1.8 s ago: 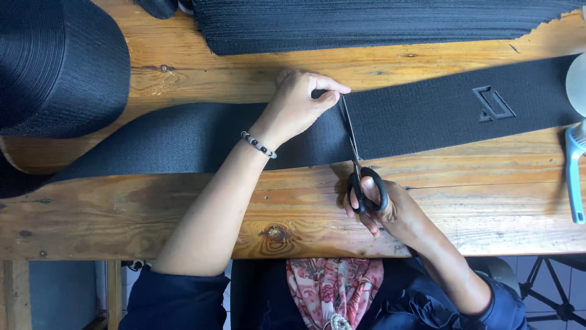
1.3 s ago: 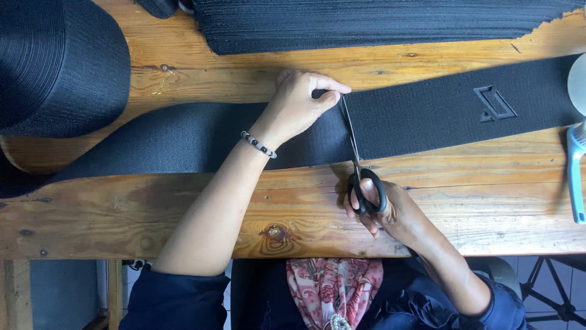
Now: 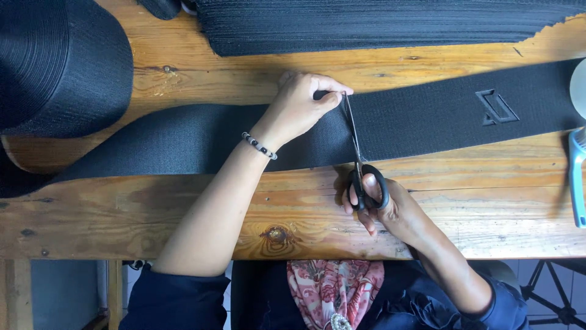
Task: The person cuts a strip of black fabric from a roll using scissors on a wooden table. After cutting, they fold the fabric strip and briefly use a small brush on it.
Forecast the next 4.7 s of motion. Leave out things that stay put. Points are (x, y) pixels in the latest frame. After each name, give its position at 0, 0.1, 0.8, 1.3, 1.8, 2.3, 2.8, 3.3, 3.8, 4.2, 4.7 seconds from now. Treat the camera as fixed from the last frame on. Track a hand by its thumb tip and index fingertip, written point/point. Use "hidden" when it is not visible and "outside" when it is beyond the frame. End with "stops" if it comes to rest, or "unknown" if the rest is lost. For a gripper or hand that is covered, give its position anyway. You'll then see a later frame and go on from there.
left hand: (343, 95)/(350, 92) (343, 95)/(350, 91) (342, 94)/(351, 90) (341, 95)/(350, 91) (342, 96)/(350, 90) (344, 95)/(351, 89) (345, 93)/(338, 94) stops
right hand: (364, 171)/(351, 203) (364, 171)/(351, 203) (363, 172)/(352, 204) (362, 174)/(353, 206) (362, 174)/(352, 205) (361, 173)/(350, 205) (361, 171)/(349, 202) (360, 171)/(348, 202) (355, 173)/(348, 204) (356, 164)/(346, 196) (355, 163)/(347, 196)

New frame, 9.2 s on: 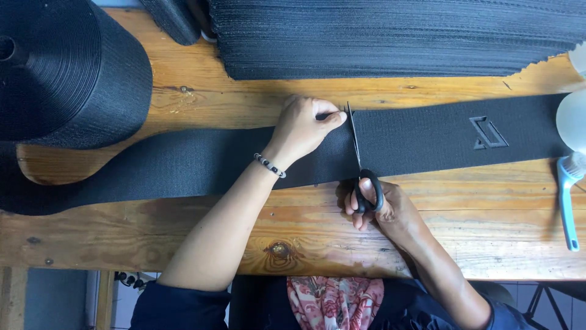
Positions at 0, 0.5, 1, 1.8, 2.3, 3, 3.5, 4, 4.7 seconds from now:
right hand: (359, 176)/(351, 206) (355, 177)/(350, 209) (355, 177)/(348, 208) (356, 177)/(350, 206) (359, 181)/(354, 208) (354, 185)/(348, 208) (354, 187)/(350, 210) (361, 188)/(353, 210) (362, 183)/(350, 207)

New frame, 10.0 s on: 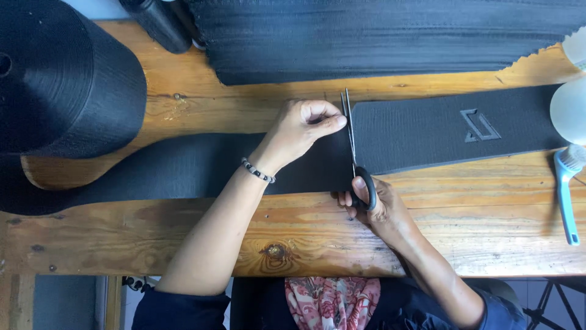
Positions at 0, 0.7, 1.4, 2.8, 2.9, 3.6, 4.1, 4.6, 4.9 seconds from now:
left hand: (345, 120)/(344, 125) (343, 119)/(343, 125) (344, 123)/(343, 127) (344, 125)/(340, 131) (344, 126)/(339, 132) (345, 126)/(340, 133) (346, 130)/(339, 136) stops
right hand: (349, 172)/(343, 201) (347, 176)/(340, 203) (345, 174)/(339, 198) (347, 178)/(340, 198) (344, 179)/(341, 197) (344, 181)/(344, 201) (352, 180)/(351, 202) (352, 180)/(354, 198) (351, 182)/(356, 204)

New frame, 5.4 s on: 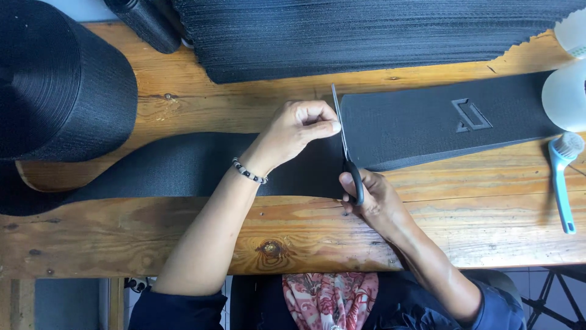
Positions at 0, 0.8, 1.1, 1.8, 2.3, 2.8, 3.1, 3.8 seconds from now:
black-handled scissors: (347, 158) (368, 168) (381, 163) (316, 222) (322, 207) (326, 200) (329, 196) (329, 200)
long black fabric strip: (190, 164) (176, 160) (173, 157) (173, 143) (176, 143) (178, 150) (184, 149) (190, 163)
left hand: (341, 128)/(335, 133) (313, 104)/(316, 102) (310, 100)/(313, 95) (296, 92)/(304, 88) (294, 98)/(299, 96) (299, 96)/(299, 94) (303, 89)/(298, 102) (326, 123)/(322, 118)
right hand: (341, 174)/(347, 194) (366, 204)/(358, 211) (377, 193)/(375, 202) (337, 235)/(338, 212) (340, 225)/(349, 210) (344, 223)/(349, 210) stops

